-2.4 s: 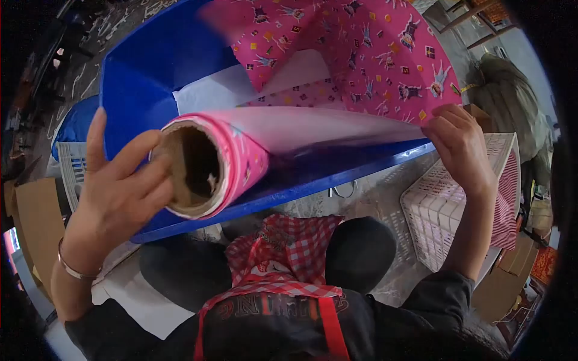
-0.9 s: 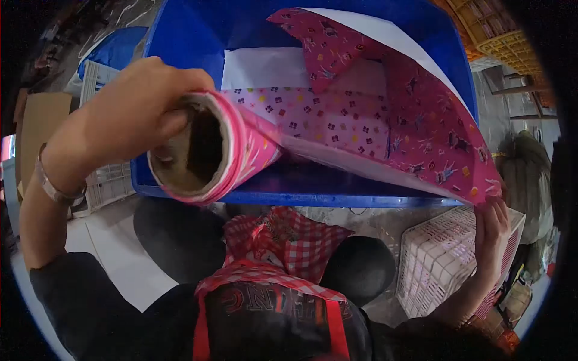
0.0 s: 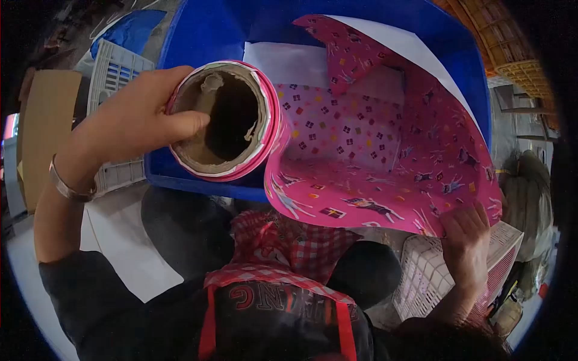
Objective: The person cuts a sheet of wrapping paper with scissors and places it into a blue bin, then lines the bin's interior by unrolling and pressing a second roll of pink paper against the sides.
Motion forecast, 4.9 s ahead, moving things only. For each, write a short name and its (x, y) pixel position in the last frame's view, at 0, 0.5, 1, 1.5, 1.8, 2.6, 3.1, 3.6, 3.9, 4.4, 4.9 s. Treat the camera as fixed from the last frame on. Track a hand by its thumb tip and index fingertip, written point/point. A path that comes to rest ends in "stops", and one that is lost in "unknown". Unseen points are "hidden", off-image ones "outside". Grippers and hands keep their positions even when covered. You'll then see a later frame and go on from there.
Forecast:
roll of pink patterned wrapping paper: (237, 125) (205, 134) (182, 129) (170, 138) (176, 144) (149, 124) (138, 140) (142, 149) (140, 141) (122, 121) (120, 89)
left hand: (189, 114)/(197, 95) (163, 106)/(178, 94) (137, 108)/(145, 89) (127, 112)/(136, 96) (152, 102)/(162, 94) (124, 113)/(127, 92) (131, 108)/(133, 100) (125, 117)/(130, 100) (117, 143)/(122, 121) (113, 89)/(126, 73) (110, 67)/(128, 44)
right hand: (443, 232)/(446, 217) (451, 244)/(456, 233) (455, 245)/(458, 234) (455, 252)/(458, 237) (446, 254)/(455, 241) (390, 258)/(387, 240) (394, 264)/(395, 251) (338, 266)/(338, 243) (265, 242)/(250, 214) (259, 257)/(250, 231) (254, 252)/(242, 225)

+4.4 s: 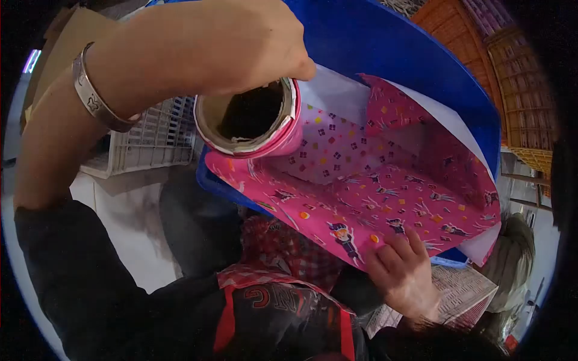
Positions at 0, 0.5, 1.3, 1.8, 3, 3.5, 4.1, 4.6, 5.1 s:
roll of pink patterned wrapping paper: (257, 117) (284, 81) (304, 83) (288, 97) (306, 69) (334, 52) (339, 41) (349, 43) (363, 40)
left hand: (263, 71)/(282, 61) (284, 44)/(318, 35) (239, 184)/(232, 180) (222, 202)/(220, 188) (188, 217)/(186, 211) (186, 219)/(182, 214) (200, 170)/(206, 159) (223, 58)/(220, 58) (208, 63)/(206, 61)
right hand: (375, 274)/(371, 255) (381, 270)/(376, 251) (428, 244)/(432, 210) (276, 76)/(268, 66) (273, 50)/(288, 32) (348, 19)/(364, 16) (313, 8)/(326, 2) (327, 11)/(341, 6) (379, 11)/(392, 14)

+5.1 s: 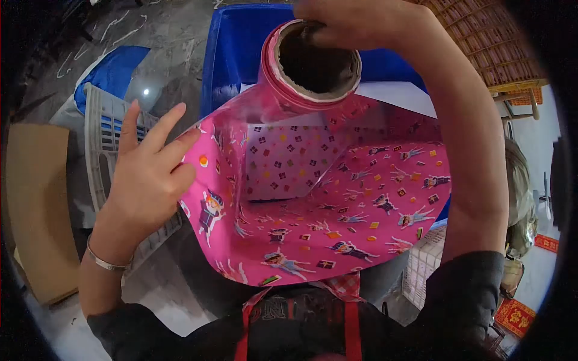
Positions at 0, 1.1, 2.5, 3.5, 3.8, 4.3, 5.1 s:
roll of pink patterned wrapping paper: (305, 81) (311, 65) (322, 68) (324, 69) (327, 57) (332, 63) (364, 62)
left hand: (180, 175)/(177, 173) (185, 176)/(183, 173) (179, 184)/(180, 181) (176, 187)/(177, 178) (160, 217)/(187, 187) outside outside
right hand: (312, 44)/(325, 36) (312, 18)/(327, 16) (354, 26)/(345, 14) (366, 29)/(357, 3) (363, 18)/outside (362, 31)/(363, 10) (379, 24)/(365, 5)

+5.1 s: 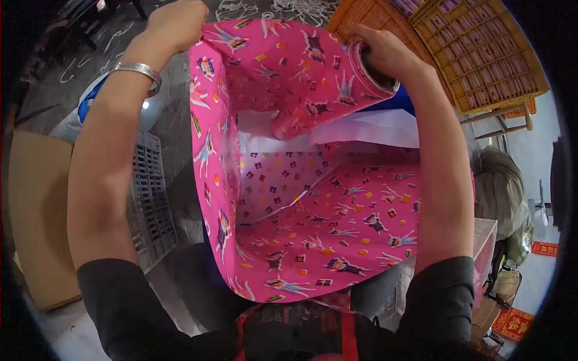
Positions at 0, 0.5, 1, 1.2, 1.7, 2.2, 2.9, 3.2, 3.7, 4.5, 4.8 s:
roll of pink patterned wrapping paper: (348, 88) (334, 102) (371, 130) (378, 136) (370, 116) (371, 122) (377, 131) (381, 141) (366, 127) (379, 128) (382, 128)
left hand: (192, 32)/(188, 26) (179, 39)/(173, 33) (197, 40)/(195, 31) (194, 43)/(193, 34) (178, 42)/(178, 33) (154, 48)/(155, 38) (155, 46)/(151, 43) (154, 41)/(153, 38) (367, 89)/(374, 68) (361, 148)/(359, 132) (363, 152)/(366, 130)
right hand: (360, 51)/(347, 33) (361, 75)/(349, 60) (396, 107)/(391, 94) (407, 117)/(402, 106) (396, 99)/(394, 88) (384, 93)/(381, 81) (398, 111)/(399, 100) (396, 121)/(397, 111) (386, 104)/(379, 93) (408, 115)/(406, 113) (448, 88)/(448, 87)

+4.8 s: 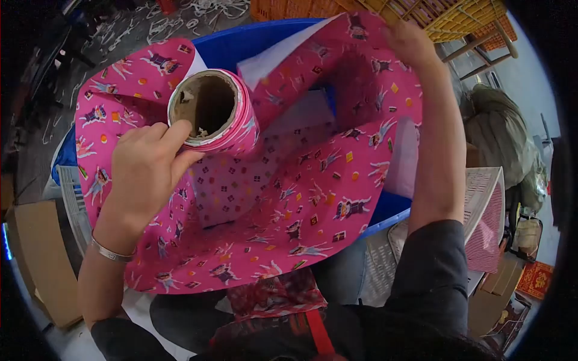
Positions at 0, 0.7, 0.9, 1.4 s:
roll of pink patterned wrapping paper: (219, 117) (260, 84) (277, 75) (300, 56)
left hand: (191, 155)/(182, 130) (238, 93)/(228, 73) (264, 67)/(258, 44) (286, 43)/(278, 22)
right hand: (383, 32)/(389, 31) (346, 19)/(350, 16) (382, 26)/(389, 13) (418, 106)/(424, 100)

